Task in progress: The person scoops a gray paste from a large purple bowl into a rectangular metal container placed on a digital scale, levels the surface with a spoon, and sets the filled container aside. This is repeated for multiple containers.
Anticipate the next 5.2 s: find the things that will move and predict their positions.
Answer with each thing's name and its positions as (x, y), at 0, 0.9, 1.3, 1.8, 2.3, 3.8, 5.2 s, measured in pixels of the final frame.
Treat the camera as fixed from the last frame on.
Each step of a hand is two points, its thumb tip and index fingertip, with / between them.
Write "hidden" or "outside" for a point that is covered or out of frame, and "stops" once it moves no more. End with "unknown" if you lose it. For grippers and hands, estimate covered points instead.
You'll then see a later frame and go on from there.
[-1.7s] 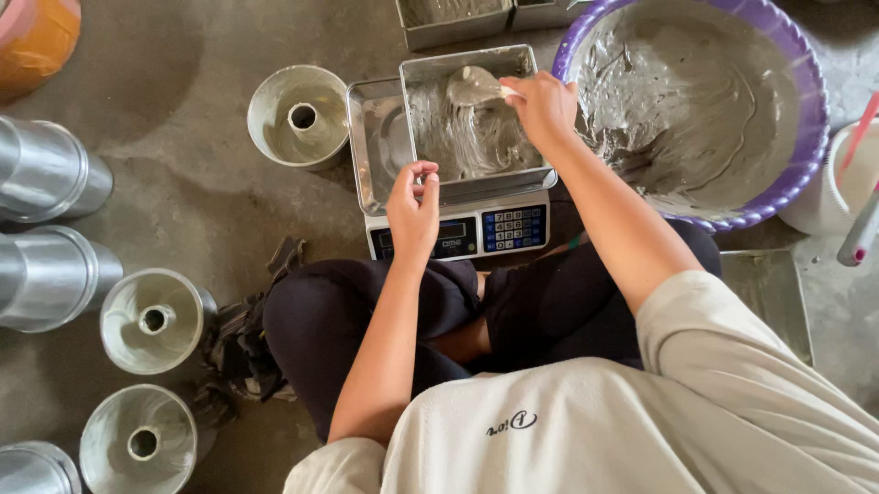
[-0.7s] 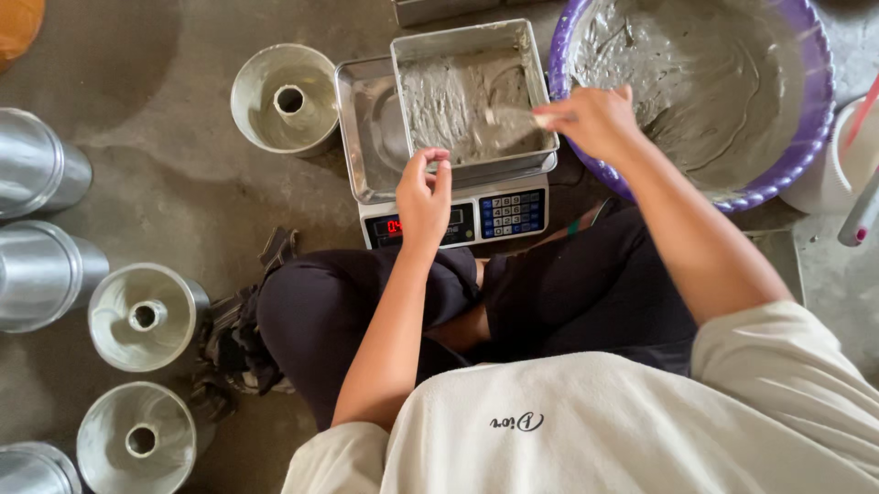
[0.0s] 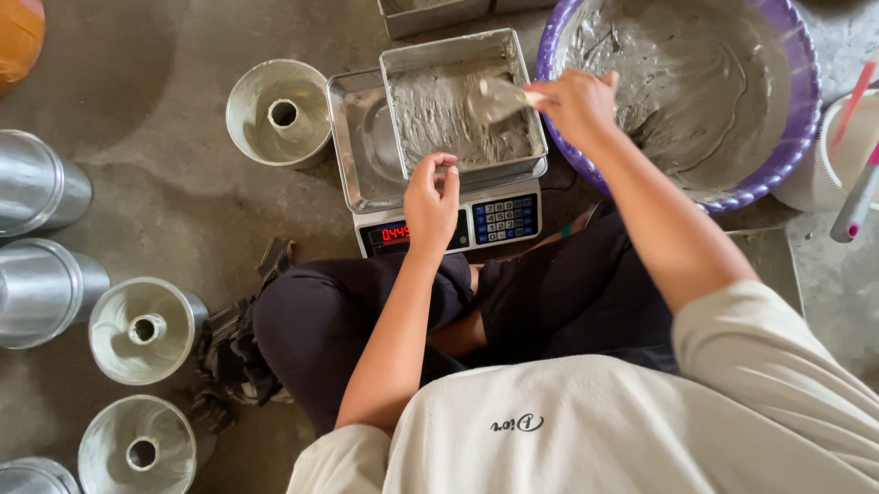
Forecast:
white plastic spoon: (507, 99) (508, 81) (530, 147) (527, 130) (493, 95) outside outside
square metal baking tin: (434, 12) (434, 12) (434, 12) (434, 12) (434, 12) (434, 12) outside
left hand: (454, 169)/(449, 159) (447, 172)/(443, 161) (450, 176)/(445, 164) (434, 188)/(432, 180) (378, 177)/(375, 169) outside/(370, 1) (330, 2)/outside
right hand: (539, 103)/(531, 93) (534, 87)/(532, 81) (549, 141)/(554, 142) (544, 105)/(564, 92) (537, 122)/(537, 107) (459, 31)/(458, 16) (462, 17)/outside

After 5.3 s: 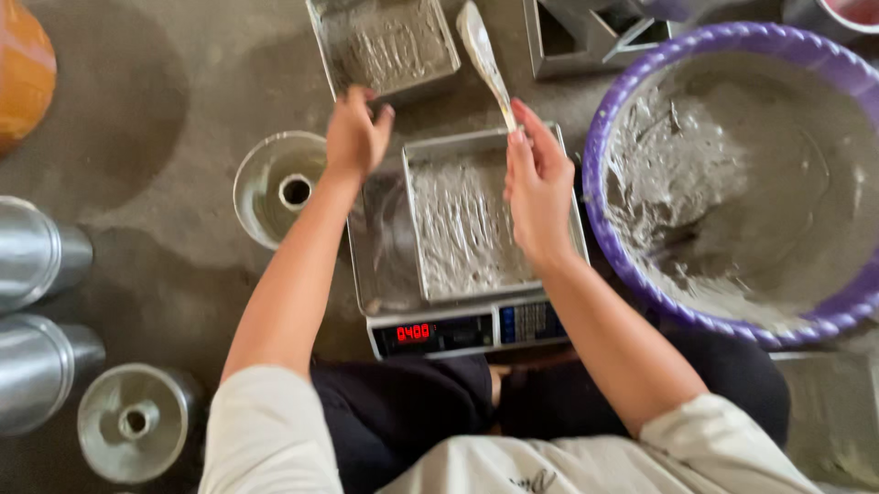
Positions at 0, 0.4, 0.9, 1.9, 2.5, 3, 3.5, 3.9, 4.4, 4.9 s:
white plastic spoon: (486, 62) (485, 175) (480, 115) hidden (506, 162) outside outside outside outside (837, 406)
square metal baking tin: (489, 217) (484, 217) (453, 168) (419, 45) (396, 27) stops
square metal baking tin: (386, 44) (369, 172) stops
square metal baking tin: (824, 414) (824, 414) (824, 414) (824, 414) (824, 414) (824, 414) (824, 414) (771, 400) (853, 471) (841, 391)
left hand: (386, 112)/(369, 97) (416, 237)/(405, 232) (397, 209)/(395, 211) (377, 33)/(364, 39) (488, 214)/(479, 197) (791, 412)/(801, 394) outside (765, 360)/(760, 353) (834, 396)/(827, 393) (738, 317)/(720, 299)
right hand: (512, 135)/(513, 105) (511, 232)/(513, 204) (510, 177)/(519, 143) unknown

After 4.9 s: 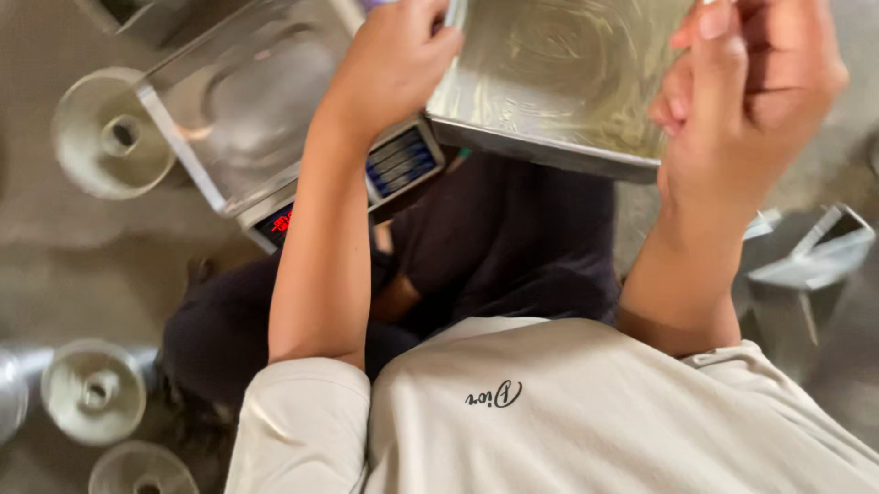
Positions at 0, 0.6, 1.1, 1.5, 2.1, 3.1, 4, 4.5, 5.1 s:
white plastic spoon: (550, 73) (241, 23) (270, 19) (324, 28) (297, 44) (488, 19) (505, 24) outside (253, 54)
square metal baking tin: (556, 62) (276, 81) (283, 73) (283, 64) stops
left hand: (448, 36)/(439, 30) (218, 147)/(216, 153) (231, 150)/(218, 153) (410, 189)/(413, 179) (418, 185)/(421, 175) (201, 136)/(193, 126) (377, 56)/(365, 35) (409, 39)/(399, 15) (213, 122)/(194, 111)
right hand: (717, 2)/(700, 33) (298, 70)/(278, 25) (321, 68)/(305, 24) (357, 69)/(345, 27) (345, 89)/(333, 52) (541, 5)/(537, 12) (544, 20)/(541, 19) outside (307, 72)/(293, 52)

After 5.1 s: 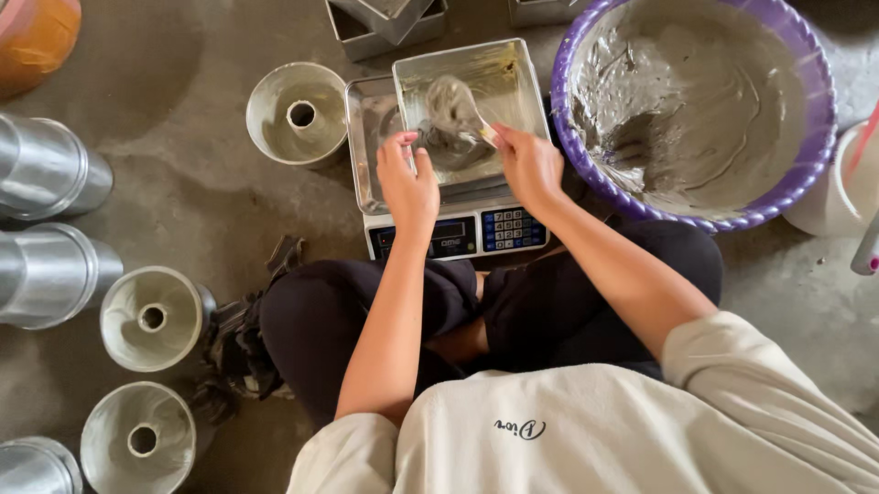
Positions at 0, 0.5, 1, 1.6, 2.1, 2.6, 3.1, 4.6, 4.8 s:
white plastic spoon: (464, 113) (665, 78) (665, 180) (652, 66) (474, 120) (671, 75) (695, 180) (553, 57) (659, 102)
left hand: (422, 151)/(415, 137) (516, 149)/(514, 129) (631, 164)/(634, 142) (574, 139)/(572, 116) (420, 154)/(404, 137) (482, 150)/(473, 130) (623, 165)/(625, 142) (447, 167)/(435, 145) (503, 160)/(495, 139)
right hand: (499, 143)/(494, 124) (673, 136)/(668, 123) (714, 193)/(705, 193) (658, 117)/(656, 93) (506, 148)/(503, 130) (674, 110)/(670, 91) (741, 189)/(739, 194) (565, 103)/(556, 109) (678, 145)/(674, 146)

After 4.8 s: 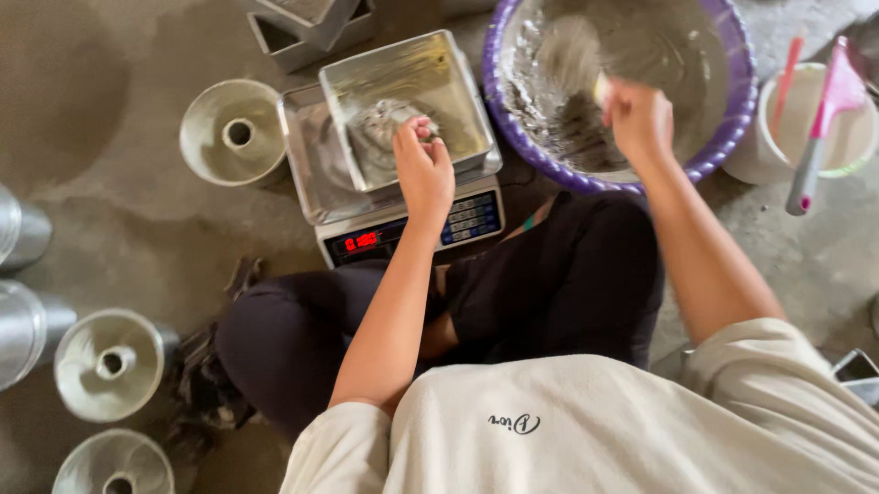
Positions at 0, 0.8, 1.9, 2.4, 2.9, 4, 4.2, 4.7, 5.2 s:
white plastic spoon: (582, 69) (651, 125) (432, 109) (491, 21) (678, 117) (497, 23) (444, 98) (453, 67) (486, 63)
left hand: (438, 143)/(427, 122) (535, 141)/(531, 120) (402, 151)/(385, 128) (414, 152)/(403, 129) (527, 146)/(524, 124) (456, 141)/(450, 117) (399, 152)/(385, 132) (338, 171)/(327, 153) (347, 167)/(338, 149)
right hand: (606, 109)/(603, 111) (679, 127)/(678, 136) (474, 122)/(460, 93) (510, 68)/(500, 60) (704, 129)/(703, 133) (529, 90)/(526, 58) (484, 115)/(475, 92) (476, 98)/(457, 96) (501, 82)/(487, 75)

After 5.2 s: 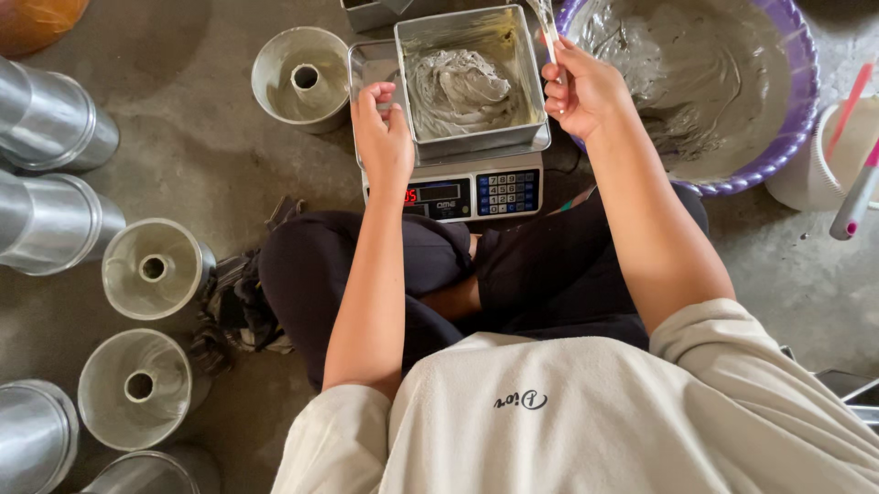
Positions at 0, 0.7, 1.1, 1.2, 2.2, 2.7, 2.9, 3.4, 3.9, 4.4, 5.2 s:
white plastic spoon: (547, 25) (685, 20) (721, 29) (654, 122) (641, 52) (461, 98) (464, 95) (457, 111) (523, 89) (523, 105) (507, 91)
left hand: (394, 108)/(389, 88) (481, 102)/(482, 84) (625, 106)/(637, 89) (629, 110)/(640, 94) (578, 99)/(584, 82) (395, 113)/(389, 98) (390, 115)/(384, 100) (397, 119)/(393, 102) (425, 117)/(422, 101) (429, 117)/(426, 99) (411, 110)/(406, 91)
right hand: (558, 45)/(544, 38) (712, 50)/(702, 29) (730, 79)/(729, 57) (692, 117)/(689, 107) (677, 76)/(663, 57) (487, 100)/(488, 100) (491, 93)/(487, 93) (485, 119)/(477, 113) (556, 87)/(554, 89) (556, 107)/(554, 106) (536, 95)/(529, 81)

